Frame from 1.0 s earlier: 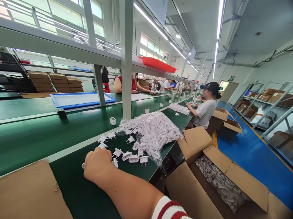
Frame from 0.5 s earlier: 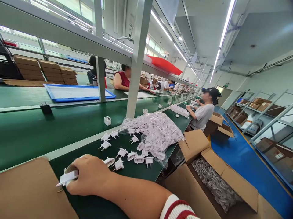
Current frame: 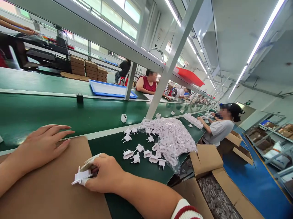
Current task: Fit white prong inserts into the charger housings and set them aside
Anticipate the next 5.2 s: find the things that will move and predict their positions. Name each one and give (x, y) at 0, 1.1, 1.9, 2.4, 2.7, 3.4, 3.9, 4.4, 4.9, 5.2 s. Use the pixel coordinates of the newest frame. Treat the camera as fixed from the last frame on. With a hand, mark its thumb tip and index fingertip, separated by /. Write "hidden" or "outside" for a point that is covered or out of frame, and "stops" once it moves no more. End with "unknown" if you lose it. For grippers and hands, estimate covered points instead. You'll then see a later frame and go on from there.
white charger housing: (124, 118) (124, 118) (109, 121) (89, 126) (73, 164) (78, 177) (74, 180) (74, 180) (74, 175) (73, 166)
white prong insert: (82, 176) (70, 187) (78, 176) (82, 170) (97, 155) (83, 168) (73, 179) (77, 177) (77, 169) (75, 161)
right hand: (77, 191)/(76, 174) (74, 187)/(70, 181) unknown

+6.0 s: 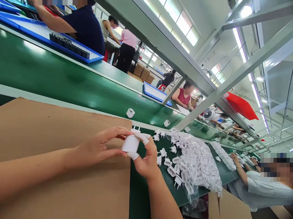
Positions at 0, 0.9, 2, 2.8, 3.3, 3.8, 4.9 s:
white charger housing: (130, 145) (128, 141) (130, 139) (47, 92) stops
white prong insert: (136, 134) (140, 136) (136, 135) (46, 85) stops
white charger housing: (130, 113) (130, 113) (130, 113) (76, 96) (117, 149) (115, 148) (122, 121)
white prong insert: hidden hidden hidden (171, 146) hidden (96, 152) (116, 127)
left hand: (125, 151)/(133, 133) (128, 141)/(132, 135) (132, 134)/(129, 130) (97, 91)/(85, 94) (126, 151)/(117, 148) (123, 152)/(119, 151) (124, 121)/(121, 118)
right hand: (129, 151)/(133, 133) (134, 145)/(141, 132) (142, 136)/(147, 129) (146, 135)/(148, 130) (132, 140)/(135, 137) (126, 147)/(120, 143) (142, 158)/(147, 142)

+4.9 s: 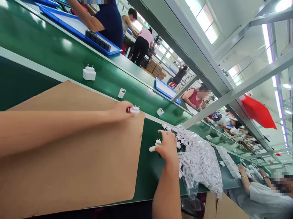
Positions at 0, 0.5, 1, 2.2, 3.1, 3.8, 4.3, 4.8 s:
white charger housing: (134, 111) (30, 52) stops
white prong insert: (136, 109) (139, 97) stops
white charger housing: (122, 93) (124, 100) (126, 109) (121, 134) (122, 136) (135, 98) (121, 95) (121, 95)
white prong insert: hidden (162, 132) (156, 130) (126, 134) (127, 135) (138, 95) (122, 90) (122, 90)
white charger housing: (160, 111) (160, 111) (160, 111) (160, 111) (160, 111) (160, 111) (112, 85) (132, 140)
white prong insert: hidden hidden hidden hidden hidden (164, 143) (151, 123) (143, 133)
left hand: (135, 111)/(133, 108) (137, 91)/(121, 93) (129, 111)/(125, 108) (129, 140)/(125, 141) (131, 140)/(126, 140) (135, 98)/(131, 88) (118, 90)/(108, 86) (135, 145)/(133, 138)
right hand: (148, 147)/(154, 133) (157, 130)/(157, 126) (150, 128)/(153, 126) (136, 137)/(129, 135) (132, 135)/(134, 128) (161, 143)/(161, 138) (153, 121)/(153, 121) (138, 129)/(144, 128)

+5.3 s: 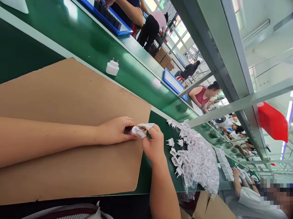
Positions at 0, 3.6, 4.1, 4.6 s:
white charger housing: (132, 130) (187, 103) stops
white prong insert: (137, 130) (124, 64) stops
white charger housing: hidden (165, 107) (156, 100) (147, 123)
white prong insert: hidden (160, 123) (140, 132) (161, 123)
left hand: (138, 135)/(131, 135) (139, 118)/(134, 109) (158, 103)/(154, 94) (147, 127)/(138, 119)
right hand: (144, 135)/(136, 126) (160, 123)/(160, 121) (145, 136)/(142, 133) (161, 125)/(160, 120)

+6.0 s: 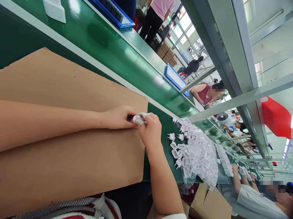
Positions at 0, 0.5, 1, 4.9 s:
white charger housing: (134, 119) (142, 103) (138, 77) hidden
white prong insert: (139, 119) (143, 100) (140, 73) hidden
left hand: (140, 125)/(133, 124) (145, 108)/(141, 103) (147, 75)/(135, 61) unknown
right hand: (143, 123)/(136, 119) (154, 114)/(163, 107) (158, 115)/(164, 111) unknown

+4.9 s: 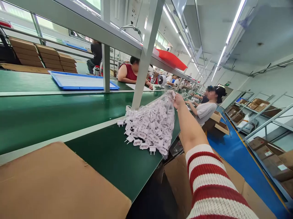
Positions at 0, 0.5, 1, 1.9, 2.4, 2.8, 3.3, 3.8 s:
white prong insert: hidden hidden hidden hidden (53, 175) (51, 194) (41, 192) (80, 148)

